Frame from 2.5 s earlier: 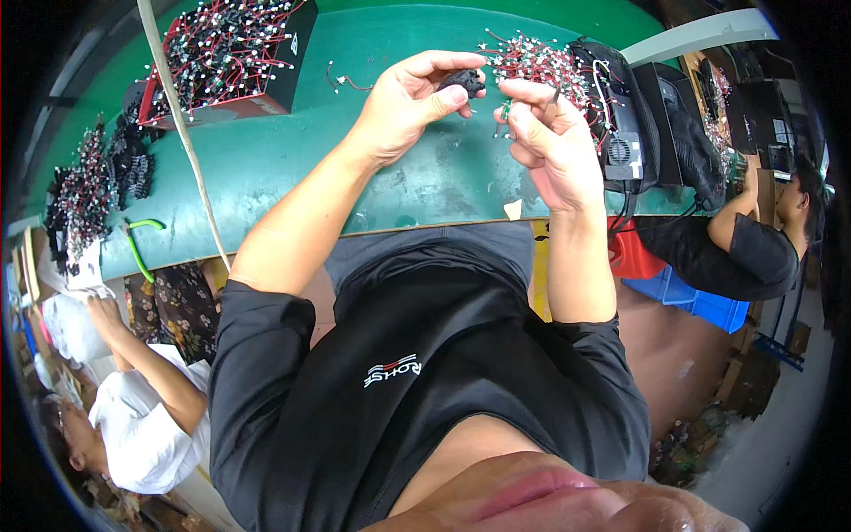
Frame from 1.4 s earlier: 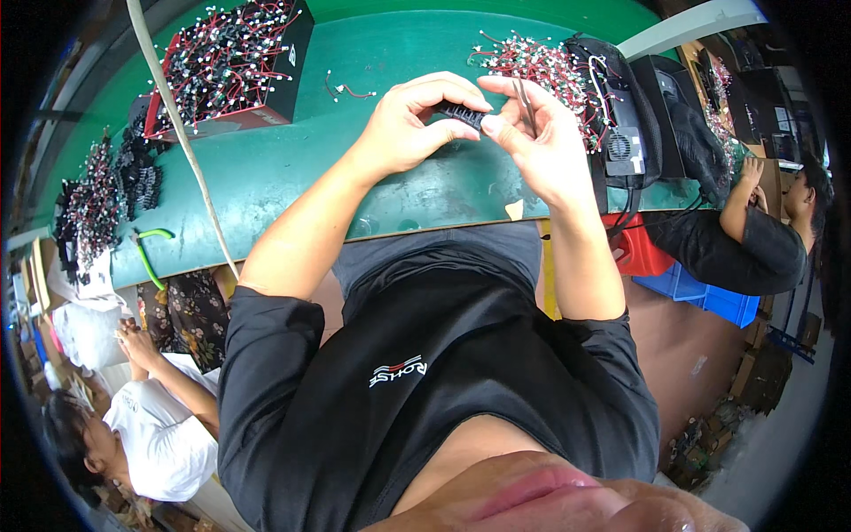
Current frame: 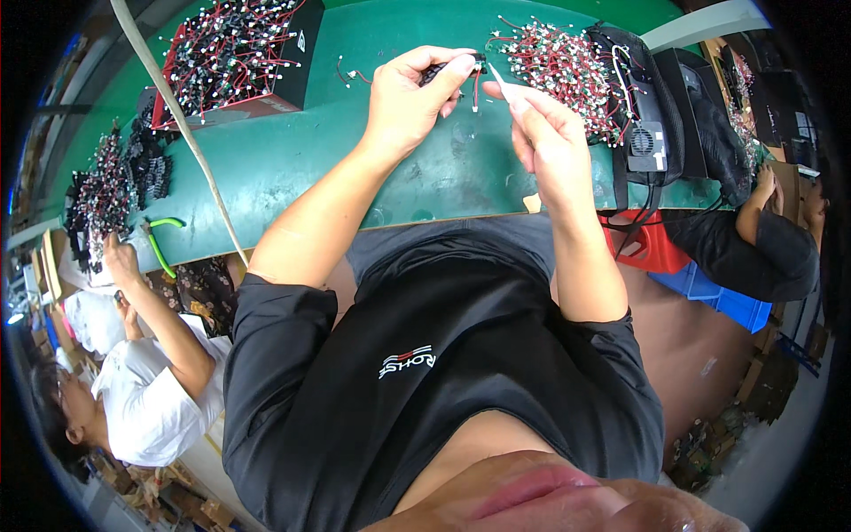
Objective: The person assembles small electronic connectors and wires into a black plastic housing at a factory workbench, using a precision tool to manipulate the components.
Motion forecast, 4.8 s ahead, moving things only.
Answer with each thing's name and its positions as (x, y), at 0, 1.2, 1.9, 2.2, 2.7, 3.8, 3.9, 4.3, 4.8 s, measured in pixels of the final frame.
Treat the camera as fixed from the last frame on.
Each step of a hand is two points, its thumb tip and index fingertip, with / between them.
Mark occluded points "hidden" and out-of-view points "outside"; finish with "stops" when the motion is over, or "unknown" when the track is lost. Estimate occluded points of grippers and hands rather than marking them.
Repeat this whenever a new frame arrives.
metal tweezers: (503, 86) (504, 90) (505, 77) (457, 83) (479, 103) (542, 136) (533, 141) (518, 138) (510, 128)
black plastic housing: (449, 69) (452, 70) (407, 39) (367, 24) hidden hidden hidden hidden hidden
small wired circuit board: (479, 64) (483, 64) (431, 28) (392, 18) hidden hidden hidden hidden hidden
small wired circuit board: hidden hidden (460, 93) hidden hidden (511, 107) (509, 103) (506, 101) (504, 96)
left hand: (467, 64)/(472, 61) (473, 70)/(481, 59) (425, 30)/(425, 14) (389, 19)/(383, 5) outside (491, 104)/(505, 73) (491, 104)/(506, 80) (487, 107)/(500, 82) (494, 106)/(499, 84)
right hand: (514, 98)/(488, 91) (512, 100)/(489, 95) (510, 93)/(512, 93) (470, 92)/(459, 80) (476, 109)/(474, 97) (519, 117)/(526, 102) (516, 118)/(525, 108) (521, 124)/(522, 106) (520, 117)/(515, 104)

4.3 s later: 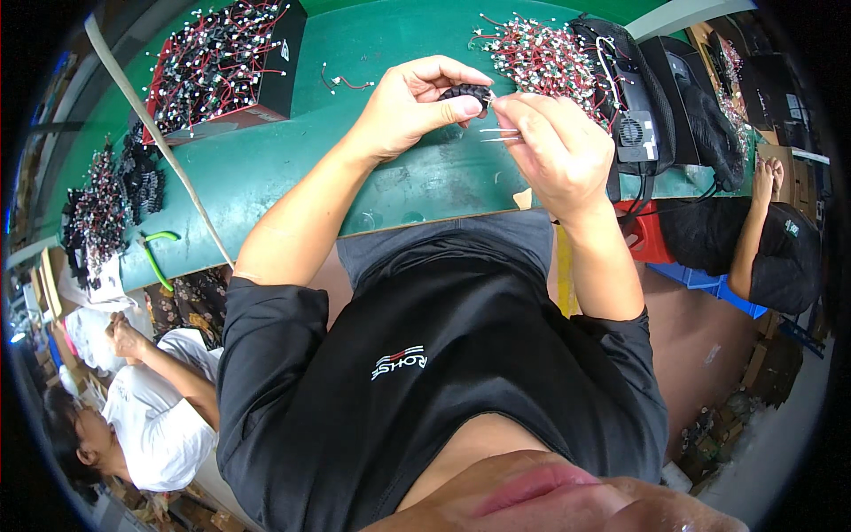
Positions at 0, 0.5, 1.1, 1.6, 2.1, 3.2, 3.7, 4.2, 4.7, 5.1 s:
metal tweezers: (505, 134) (497, 125) (486, 115) (533, 122) (543, 119) (533, 104) (534, 101) (525, 104) (498, 106) (496, 105)
black plastic housing: (465, 96) (465, 93) (451, 86) (430, 83) (455, 102) (454, 100) (459, 97) (457, 101) (437, 78) (441, 87)
small wired circuit board: (491, 98) (489, 94) (480, 84) (477, 117) (489, 106) (487, 108) (492, 99) (490, 104) (470, 73) (476, 82)
left hand: (472, 105)/(485, 80) (480, 104)/(484, 82) (470, 87)/(473, 79) (459, 80)/(456, 71) (480, 106)/(484, 90) (484, 100)/(489, 99) (482, 99)/(489, 92) (481, 102)/(488, 96) (461, 76)/(465, 63) (463, 86)/(469, 73)
right hand: (508, 120)/(507, 102) (506, 114)/(501, 101) (494, 109)/(492, 91) (511, 121)/(519, 105) (517, 124)/(518, 111) (500, 103)/(495, 104) (504, 105)/(502, 90) (496, 109)/(500, 89) (506, 111)/(476, 112) (506, 112)/(477, 112)

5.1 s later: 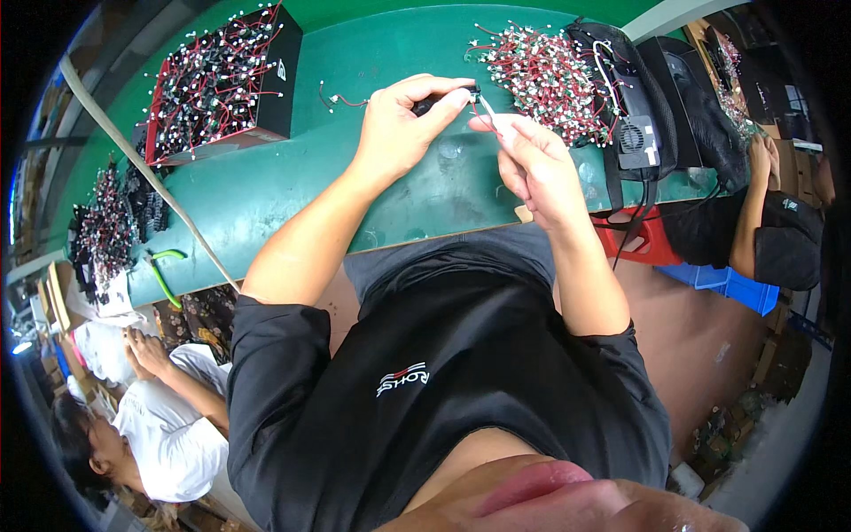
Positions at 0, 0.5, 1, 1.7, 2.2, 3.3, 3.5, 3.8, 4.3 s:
metal tweezers: (493, 117) (492, 118) (487, 118) (531, 126) (588, 124) (560, 99) (536, 113) (562, 105) (533, 100)
small wired circuit board: (473, 94) (473, 97) (471, 97) outside hidden hidden hidden hidden hidden
small wired circuit board: hidden hidden hidden hidden hidden (518, 103) (495, 116) (516, 101) (495, 104)
left hand: (460, 99)/(465, 85) (464, 102)/(469, 87) (462, 102)/(470, 91) outside outside (491, 122)/(496, 98) (486, 119)/(491, 84) (483, 111)/(488, 63) (481, 126)/(485, 88)
right hand: (504, 125)/(475, 125) (505, 123)/(474, 129) (489, 133)/(475, 124) (531, 137)/(513, 127) (584, 134)/(569, 128) (520, 99)/(523, 94) (497, 127)/(501, 112) (520, 105)/(515, 99) (501, 102)/(498, 108)

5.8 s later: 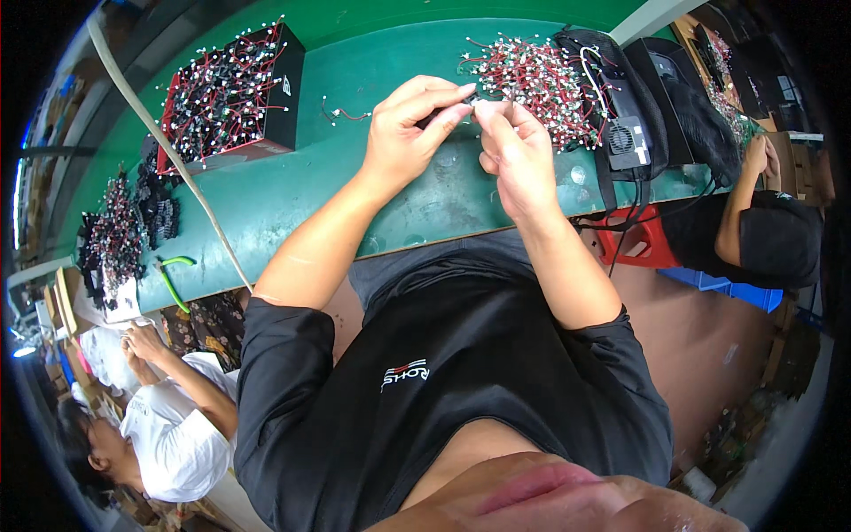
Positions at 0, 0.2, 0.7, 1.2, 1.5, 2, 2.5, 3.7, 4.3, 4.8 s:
metal tweezers: hidden (501, 111) (490, 119) (489, 121) (485, 120) (481, 118) (477, 113) (485, 62) (506, 76) (530, 118)
black plastic housing: hidden hidden hidden hidden hidden hidden hidden (417, 79) (428, 81) (461, 102)
small wired circuit board: hidden hidden hidden hidden hidden hidden hidden hidden (466, 73) (485, 103)
left hand: (464, 111)/(471, 84) (454, 96)/(461, 81) (459, 99)/(462, 85) (459, 105)/(466, 92) (463, 104)/(469, 92) (462, 101)/(468, 94) (455, 96)/(459, 85) (439, 81)/(436, 56) (431, 78)/(441, 58) (468, 110)/(479, 84)
right hand: (486, 106)/(476, 112) (501, 115)/(476, 117) (496, 119)/(467, 123) (495, 119)/(467, 128) (492, 121)/(465, 129) (483, 125)/(468, 123) (483, 124)/(475, 119) (499, 75)/(496, 62) (473, 84)/(476, 70) (495, 111)/(498, 96)

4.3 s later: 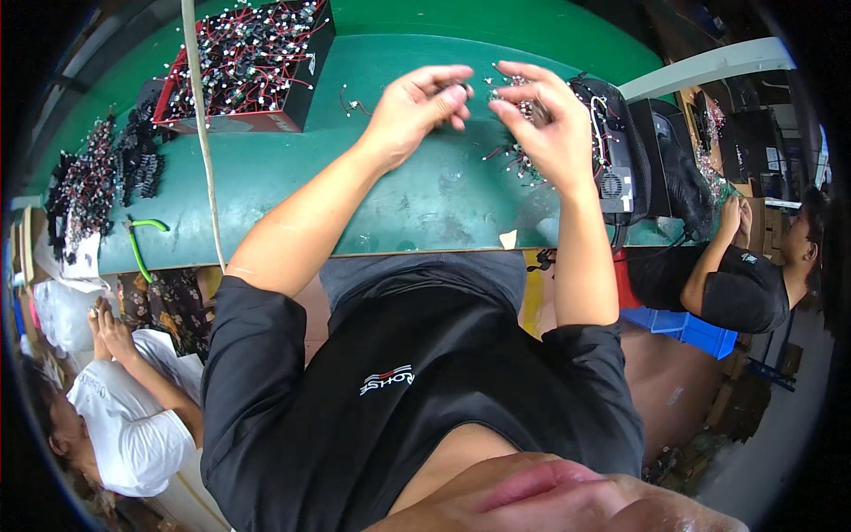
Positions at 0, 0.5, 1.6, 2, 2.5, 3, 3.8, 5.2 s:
metal tweezers: (532, 106) (545, 150) (548, 157) hidden hidden hidden hidden (505, 142)
black plastic housing: (455, 92) (482, 120) (480, 120) (483, 125) (489, 129) (505, 139) (501, 123) (459, 122)
small wired circuit board: (495, 94) (507, 127) (509, 131) (503, 135) (509, 140) hidden hidden (492, 123)
left hand: (460, 90)/(471, 74) (488, 129)/(502, 107) (484, 136)/(492, 108) (485, 144)/(496, 116) (491, 149)/(502, 122) (511, 159)/(520, 139) (506, 133)/(514, 114) (480, 123)/(489, 114)
right hand: (499, 106)/(505, 94) (513, 136)/(522, 123) (518, 140)/(523, 134) (511, 137)/(507, 144) (516, 140)/(509, 145) (529, 145)/(523, 142) (528, 125)/(518, 126) (515, 158)/(491, 147)

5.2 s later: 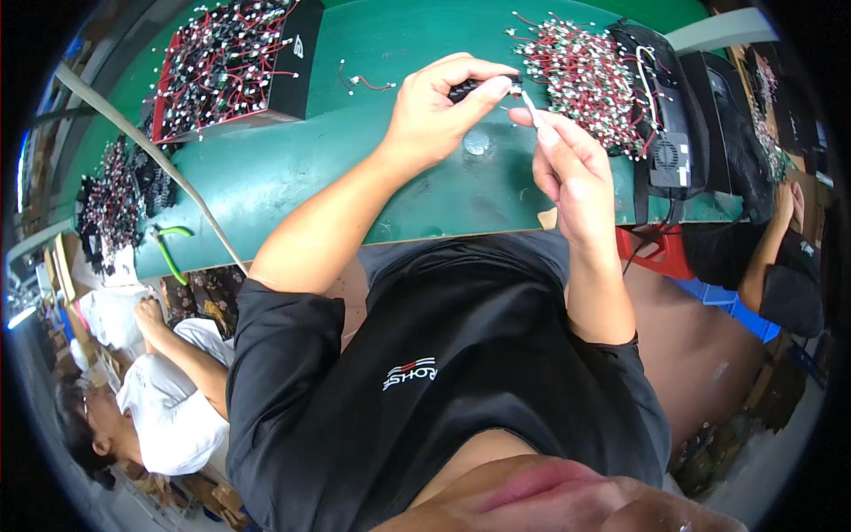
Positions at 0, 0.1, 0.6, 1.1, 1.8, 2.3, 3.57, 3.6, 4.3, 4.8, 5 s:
metal tweezers: (532, 109) (532, 112) (533, 116) (514, 98) (507, 27) (540, 38) (546, 155) (546, 153) (528, 137) (541, 137) (527, 124)
black plastic housing: hidden hidden hidden hidden hidden hidden (504, 112) (504, 110) (485, 98) (474, 85) (473, 90)
small wired circuit board: hidden hidden hidden hidden hidden hidden (523, 118) (523, 117) (518, 98) (501, 86) (503, 89)
left hand: (500, 88)/(510, 76) (499, 89)/(509, 77) (506, 95)/(516, 82) (496, 86)/(506, 77) (231, 2)/outside outside (505, 121)/(522, 94) (504, 121)/(521, 95) (504, 113)/(518, 89) (487, 83)/(502, 73) (491, 90)/(504, 80)
right hand: (544, 128)/(515, 116) (544, 129)/(515, 117) (542, 130)/(514, 119) (516, 130)/(522, 101) (528, 30)/(530, 27) (506, 42)/(518, 33) (536, 133)/(536, 122) (536, 133)/(536, 123) (536, 120)/(529, 109) (532, 142)/(511, 131) (533, 130)/(498, 138)

